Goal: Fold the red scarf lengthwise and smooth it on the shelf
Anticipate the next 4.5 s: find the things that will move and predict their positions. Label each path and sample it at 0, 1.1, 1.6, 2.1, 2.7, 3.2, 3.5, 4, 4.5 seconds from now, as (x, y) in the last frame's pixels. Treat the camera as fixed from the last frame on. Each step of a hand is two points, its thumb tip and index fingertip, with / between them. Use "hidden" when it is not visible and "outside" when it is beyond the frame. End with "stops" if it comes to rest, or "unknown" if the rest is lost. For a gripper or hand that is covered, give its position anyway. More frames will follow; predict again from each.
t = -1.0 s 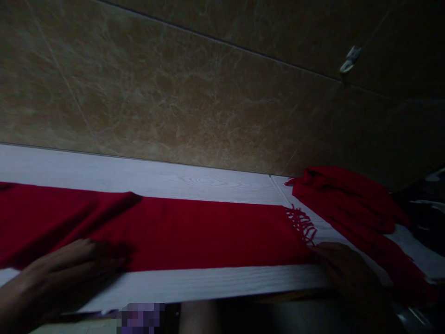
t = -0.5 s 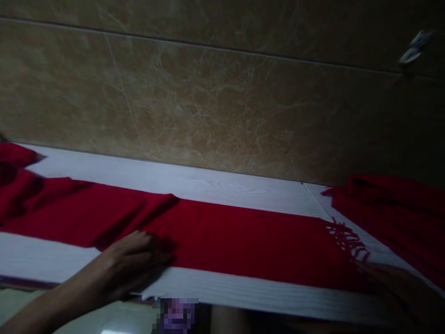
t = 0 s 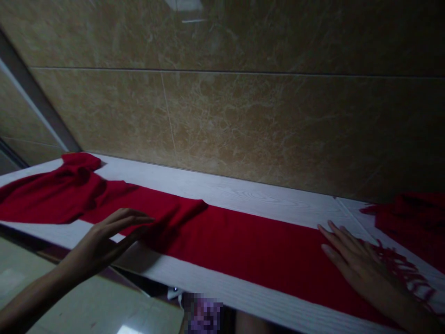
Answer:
red fringed scarf: (209, 237) (200, 228) (193, 225) (181, 223) (191, 223) stops
left hand: (139, 230)/(153, 223) (141, 217)/(150, 203) (145, 227)/(155, 230) (89, 217)/(89, 217) (114, 203)/(102, 212) (104, 204)/(88, 215) (101, 211)/(79, 221) (104, 218)/(94, 221) unknown
right hand: (326, 253)/(317, 231) (345, 247)/(335, 229) (254, 235)/(249, 214) (243, 218)/(241, 203) (241, 222)/(237, 209) stops

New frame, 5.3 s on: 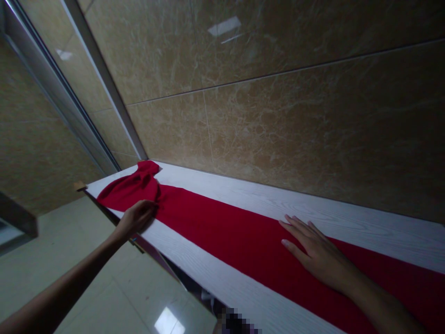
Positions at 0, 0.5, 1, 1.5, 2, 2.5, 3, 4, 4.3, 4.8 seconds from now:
left hand: (158, 209)/(155, 207) (172, 204)/(180, 202) (192, 211)/(194, 197) (259, 286)/(265, 279) (259, 281)/(264, 281) (262, 281)/(259, 278) (262, 282)/(257, 282) (268, 260)/(274, 224) (263, 271)/(271, 232) (262, 263)/(272, 233)
right hand: (281, 242)/(277, 224) (281, 242)/(277, 224) (281, 242)/(278, 223) (282, 242)/(278, 222) (281, 242)/(278, 222) (281, 242)/(277, 222) (281, 243)/(278, 222) (275, 254)/(273, 226) (270, 266)/(274, 226) (271, 264)/(278, 229)

